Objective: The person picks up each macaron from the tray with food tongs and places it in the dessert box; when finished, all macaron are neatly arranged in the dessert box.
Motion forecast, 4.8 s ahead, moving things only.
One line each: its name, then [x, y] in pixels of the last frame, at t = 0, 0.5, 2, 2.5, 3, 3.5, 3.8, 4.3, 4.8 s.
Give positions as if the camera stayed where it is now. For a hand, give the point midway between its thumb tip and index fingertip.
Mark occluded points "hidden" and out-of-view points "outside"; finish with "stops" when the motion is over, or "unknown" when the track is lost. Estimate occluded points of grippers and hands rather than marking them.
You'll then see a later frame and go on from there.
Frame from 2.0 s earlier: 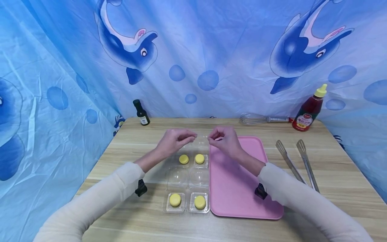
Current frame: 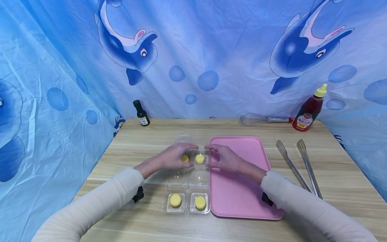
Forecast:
left hand: [192, 157] [192, 159] [189, 152] [173, 137] [169, 138] [172, 139] [173, 139] stops
right hand: [202, 157] [202, 159] [203, 157] [195, 145] [188, 140] [184, 140] [183, 139] [181, 135] [181, 134]

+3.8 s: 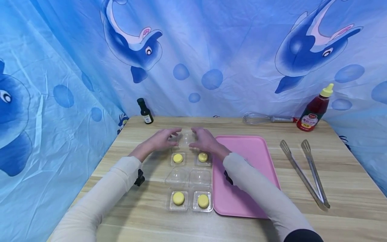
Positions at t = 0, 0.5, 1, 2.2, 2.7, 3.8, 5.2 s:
clear plastic dessert box lid: [186, 138] [184, 133] [183, 134] [183, 143] [182, 141] [178, 152] [178, 158]
left hand: [176, 137] [176, 134] [175, 134] [173, 135] [174, 138] [171, 152] [170, 157]
right hand: [187, 137] [185, 134] [185, 133] [185, 139] [185, 138] [178, 152] [179, 157]

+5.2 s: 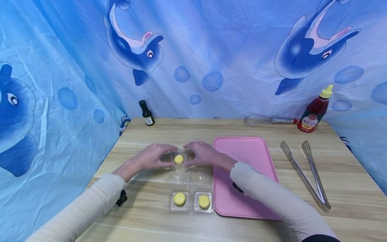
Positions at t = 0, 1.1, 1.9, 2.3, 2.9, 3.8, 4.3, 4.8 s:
clear box base with yellow macaron: [179, 161] [186, 159] stops
left hand: [172, 158] [179, 156] [185, 164] [189, 174] [191, 177] [195, 173] [196, 174] [197, 171]
right hand: [180, 158] [197, 157] [199, 164] [205, 177] [204, 179] [206, 174] [211, 169] [213, 173]

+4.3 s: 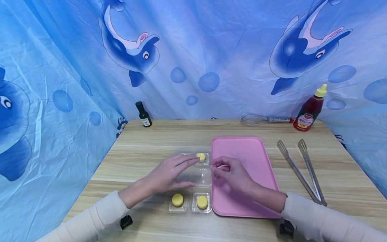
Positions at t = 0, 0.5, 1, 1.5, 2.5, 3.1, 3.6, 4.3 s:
clear plastic dessert box lid: [202, 175] [203, 175] [203, 178] [202, 175] [201, 199] stops
left hand: [193, 175] [194, 171] [195, 175] [194, 174] [193, 202] stops
right hand: [208, 169] [211, 173] [210, 181] [204, 178] [204, 201] [202, 204] [203, 204] [204, 199]

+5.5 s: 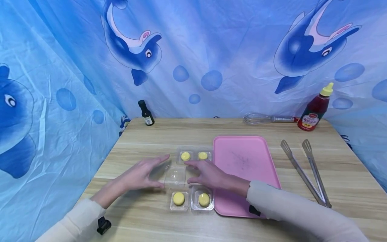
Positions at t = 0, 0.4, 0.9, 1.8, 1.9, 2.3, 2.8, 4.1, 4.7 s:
clear plastic dessert box lid: [175, 176] [175, 175] [174, 174] [182, 168] [182, 169] [184, 172] [186, 176] [179, 196] [179, 199]
left hand: [162, 173] [165, 176] [166, 177] [172, 169] [172, 169] [175, 167] [177, 173] [170, 197] [169, 202]
right hand: [182, 173] [180, 175] [178, 175] [186, 165] [187, 166] [191, 173] [193, 176] [180, 197] [178, 203]

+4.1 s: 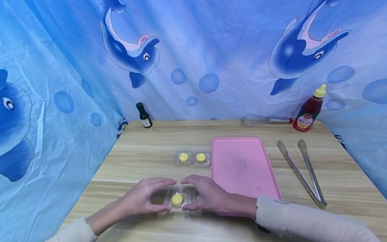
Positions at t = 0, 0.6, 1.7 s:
right hand: [179, 198] [177, 204] [193, 199]

